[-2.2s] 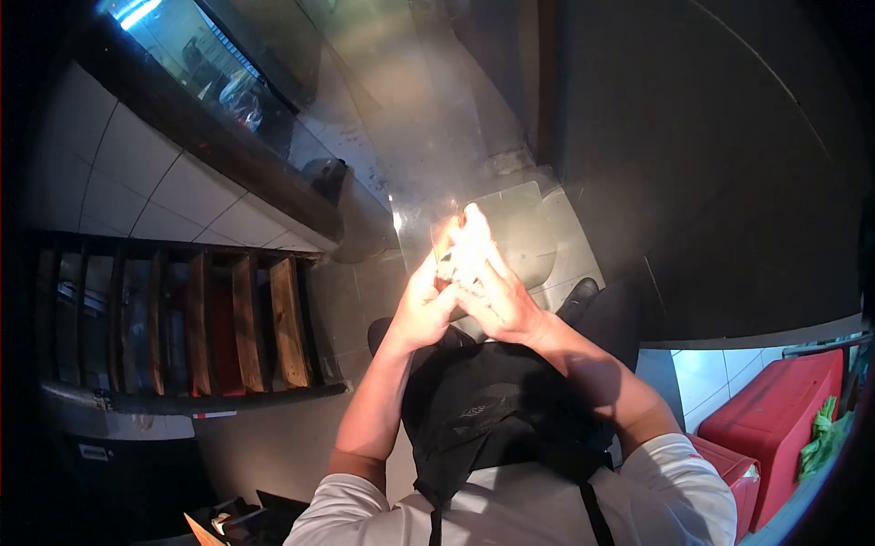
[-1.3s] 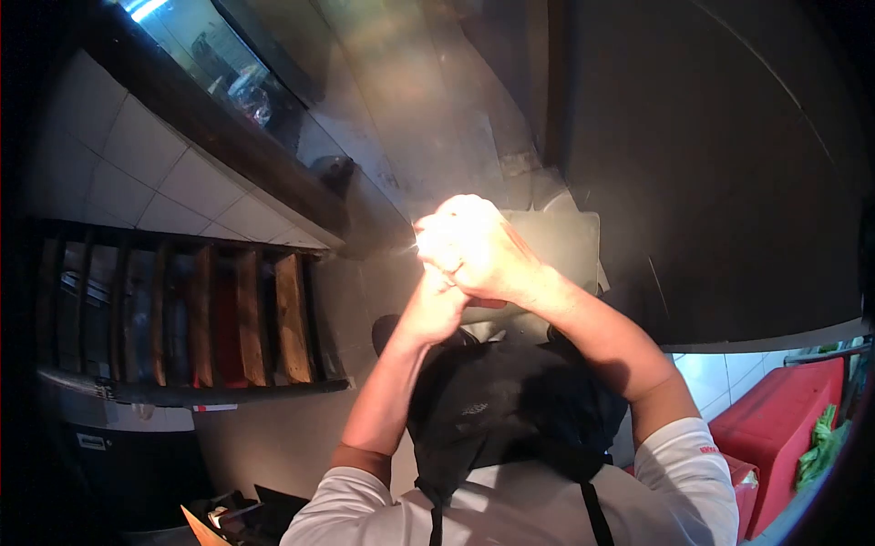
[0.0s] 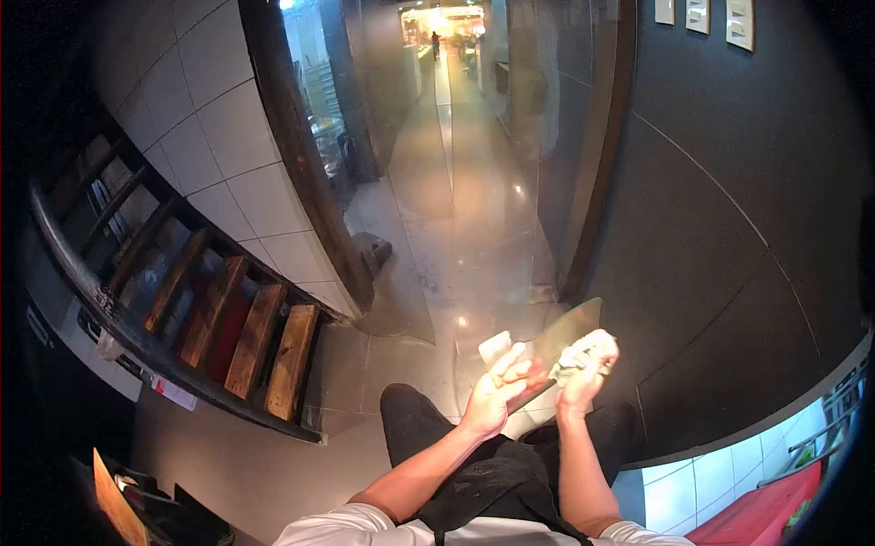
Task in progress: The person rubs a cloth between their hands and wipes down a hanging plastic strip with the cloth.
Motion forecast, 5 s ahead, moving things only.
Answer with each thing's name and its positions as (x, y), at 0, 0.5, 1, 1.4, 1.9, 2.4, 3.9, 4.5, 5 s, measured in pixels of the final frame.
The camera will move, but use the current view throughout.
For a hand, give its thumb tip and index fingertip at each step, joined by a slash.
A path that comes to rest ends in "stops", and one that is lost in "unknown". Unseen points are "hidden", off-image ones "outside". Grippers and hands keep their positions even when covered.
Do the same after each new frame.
pale green cloth: (580, 359) (477, 372) (569, 334) (487, 382) (520, 330) (487, 331) (539, 384) (592, 388) (578, 381)
clear plastic curtain strip: (485, 239) (475, 243) (490, 290) (510, 289) (523, 277) (522, 274) (501, 294) (493, 296) (523, 320)
left hand: (519, 385)/(523, 351) (452, 362)/(485, 348) (430, 351)/(474, 323) (446, 347)/(501, 326) (451, 340)/(499, 321) (460, 335)/(503, 319) (500, 356)/(497, 347) (485, 355)/(484, 345) (482, 361)/(486, 360)
right hand: (613, 355)/(605, 339) (487, 375)/(479, 357) (609, 321)/(584, 296) (484, 372)/(491, 350) (502, 352)/(505, 334) (475, 346)/(491, 321) (563, 365)/(554, 357) (608, 375)/(595, 375) (588, 369)/(574, 369)

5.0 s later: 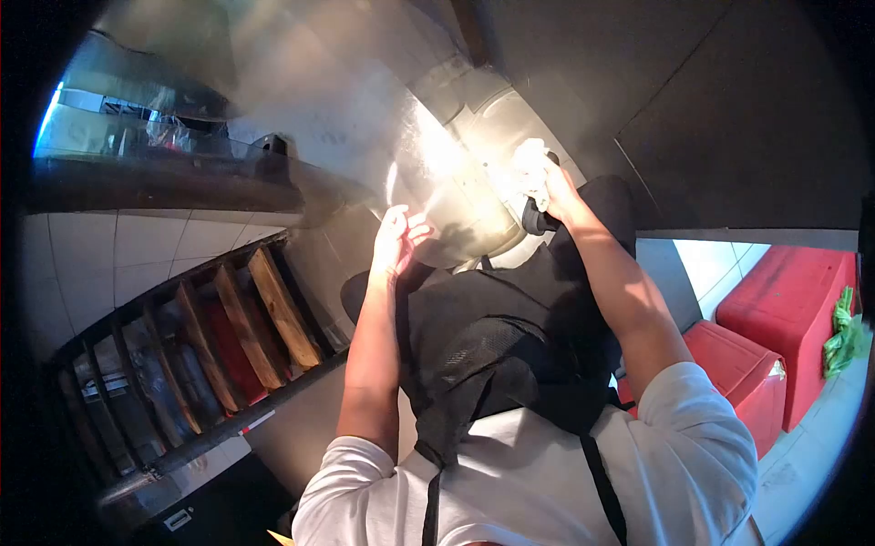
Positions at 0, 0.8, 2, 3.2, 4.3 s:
pale green cloth: (533, 172) (516, 189) (495, 213) (513, 188) (515, 214)
clear plastic curtain strip: (417, 136) (395, 140) (398, 143) (401, 138) (404, 131)
left hand: (401, 214)/(407, 207) (402, 226)/(407, 217) (426, 224)/(413, 216) (430, 238)/(438, 238) (356, 257)/(366, 255)
right hand: (538, 151)/(520, 158) (512, 165)/(502, 177) (501, 179)/(481, 188) (517, 166)/(503, 167) (502, 189)/(501, 194)

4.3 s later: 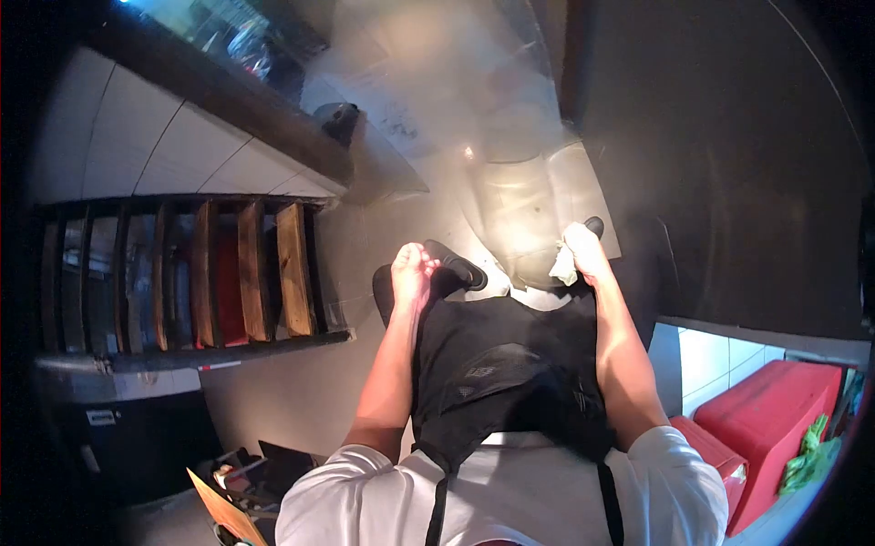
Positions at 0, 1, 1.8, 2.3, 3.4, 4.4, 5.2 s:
pale green cloth: (567, 259) (597, 238) outside (382, 133) (393, 137) outside outside
clear plastic curtain strip: (499, 150) (478, 101) (404, 91) (414, 91) (458, 69) (427, 44) (431, 54)
left hand: (414, 243)/(423, 246) (485, 234)/(492, 235) (423, 213)/(433, 228) (444, 230)/(454, 244) (450, 238)/(456, 254) (445, 245)/(453, 258) (463, 253)/(469, 265)
right hand: (564, 234)/(562, 238) (611, 207)/(604, 218) (377, 24)/(351, 22) (371, 101)/(368, 96) (409, 140)/(423, 129) outside outside

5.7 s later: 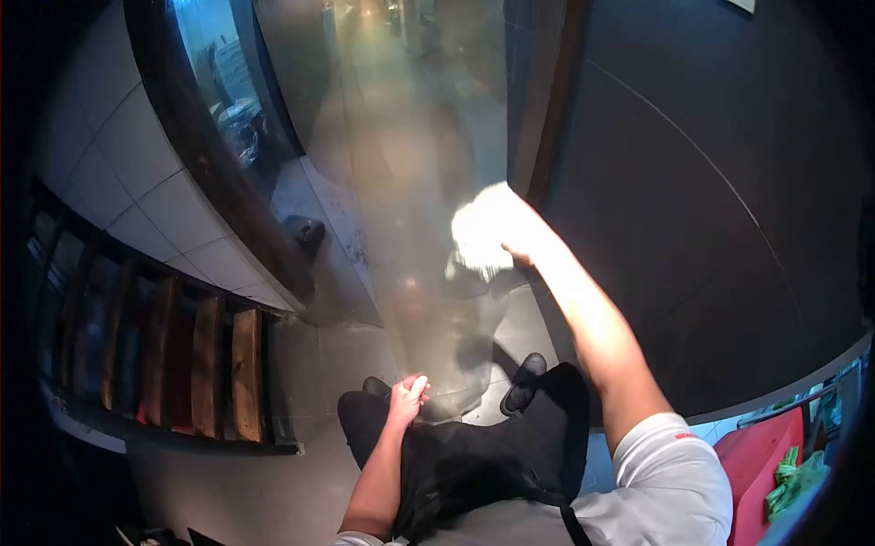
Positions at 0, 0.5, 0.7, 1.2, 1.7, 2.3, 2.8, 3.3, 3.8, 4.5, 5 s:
pale green cloth: (483, 229) (482, 122) (483, 177) (486, 200) (484, 340) (468, 110) (501, 371) (505, 356) (504, 365) (536, 277) (539, 290)
clear plastic curtain strip: (424, 218) (439, 229) (434, 233) (430, 234) (445, 224) (440, 222) (458, 248) (493, 231) (489, 229) (523, 217) (539, 228)
left hand: (423, 377)/(428, 384) (436, 379)/(440, 383) (433, 377)/(437, 383) (437, 383)/(439, 390) (429, 379)/(431, 384) (440, 383)/(442, 392) (382, 375)/(399, 380) (323, 407)/(329, 402) (312, 419)/(316, 412) (388, 235)/(383, 244) (338, 227)/(331, 233)
right hand: (466, 229)/(464, 235) (488, 106)/(470, 97) (473, 181)/(466, 172) (476, 178)/(462, 179) (474, 335)/(470, 336) (467, 104)/(457, 106) (504, 360)/(496, 358) (510, 346)/(501, 341) (512, 345)/(501, 342) (541, 269)/(542, 265) (545, 281)/(543, 279)

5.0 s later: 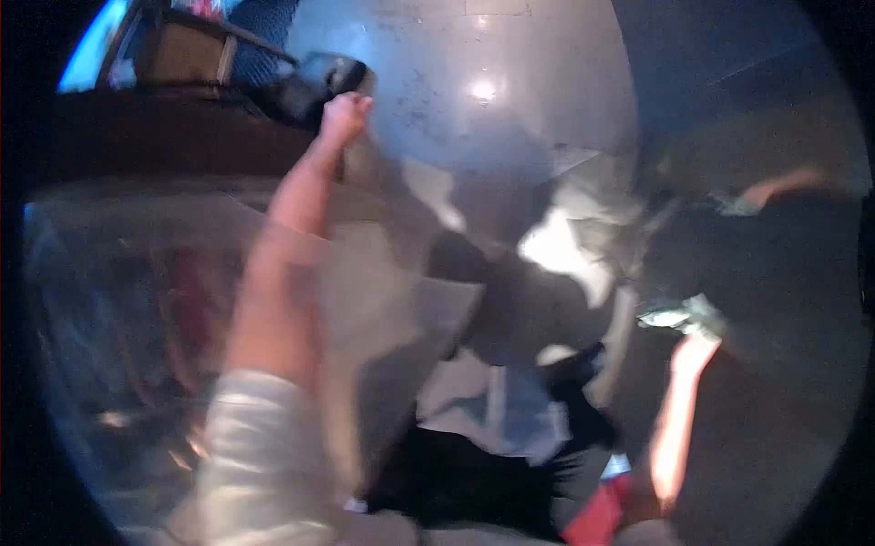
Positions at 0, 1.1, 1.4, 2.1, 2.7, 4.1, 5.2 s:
pale green cloth: (684, 318) (682, 315) (663, 392) hidden (691, 544) outside outside
clear plastic curtain strip: (731, 218) (740, 220) (728, 239) outside outside hidden hidden
left hand: (373, 97)/(361, 106) (620, 287)/(621, 196) (589, 403)/(594, 345) outside outside outside unknown
right hand: (699, 314)/(697, 302) (689, 317)/(686, 308) (674, 384)/(658, 378) outside outside/(566, 521) outside unknown

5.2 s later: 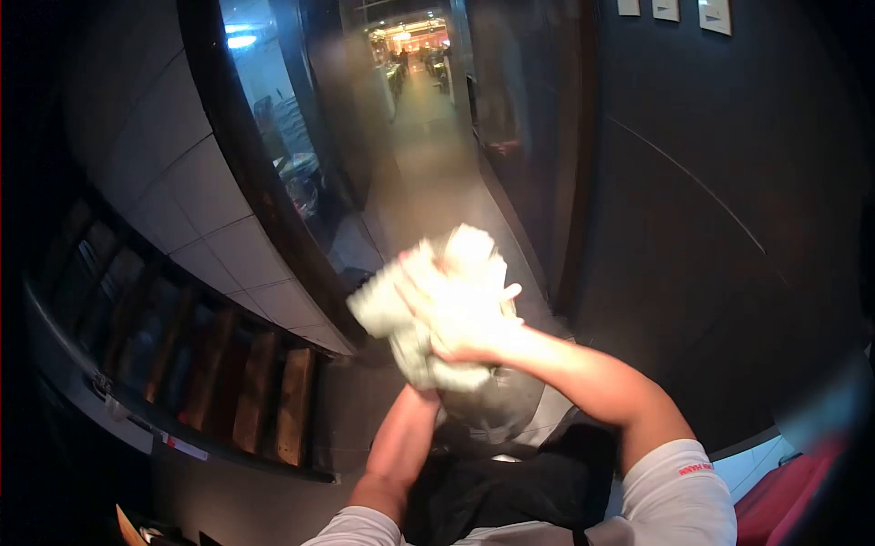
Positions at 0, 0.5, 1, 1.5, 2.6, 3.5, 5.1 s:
pale green cloth: (427, 314) (450, 363) (472, 379) (508, 355) (432, 278) (446, 330) (470, 392)
clear plastic curtain strip: (437, 205) (442, 228) (459, 251) (470, 249) (413, 205) (437, 211) (445, 304)
left hand: (420, 293)/(489, 260) (397, 296)/(480, 261) (400, 304)/(475, 268) (404, 321)/(498, 288) (386, 228)/(429, 194) (383, 282)/(461, 228) (445, 329)/(483, 305)
right hand: (416, 310)/(419, 262) (444, 357)/(422, 323) (467, 400)/(447, 363) (491, 361)/(479, 324) (401, 284)/(399, 238) (436, 335)/(452, 279) (460, 389)/(465, 357)

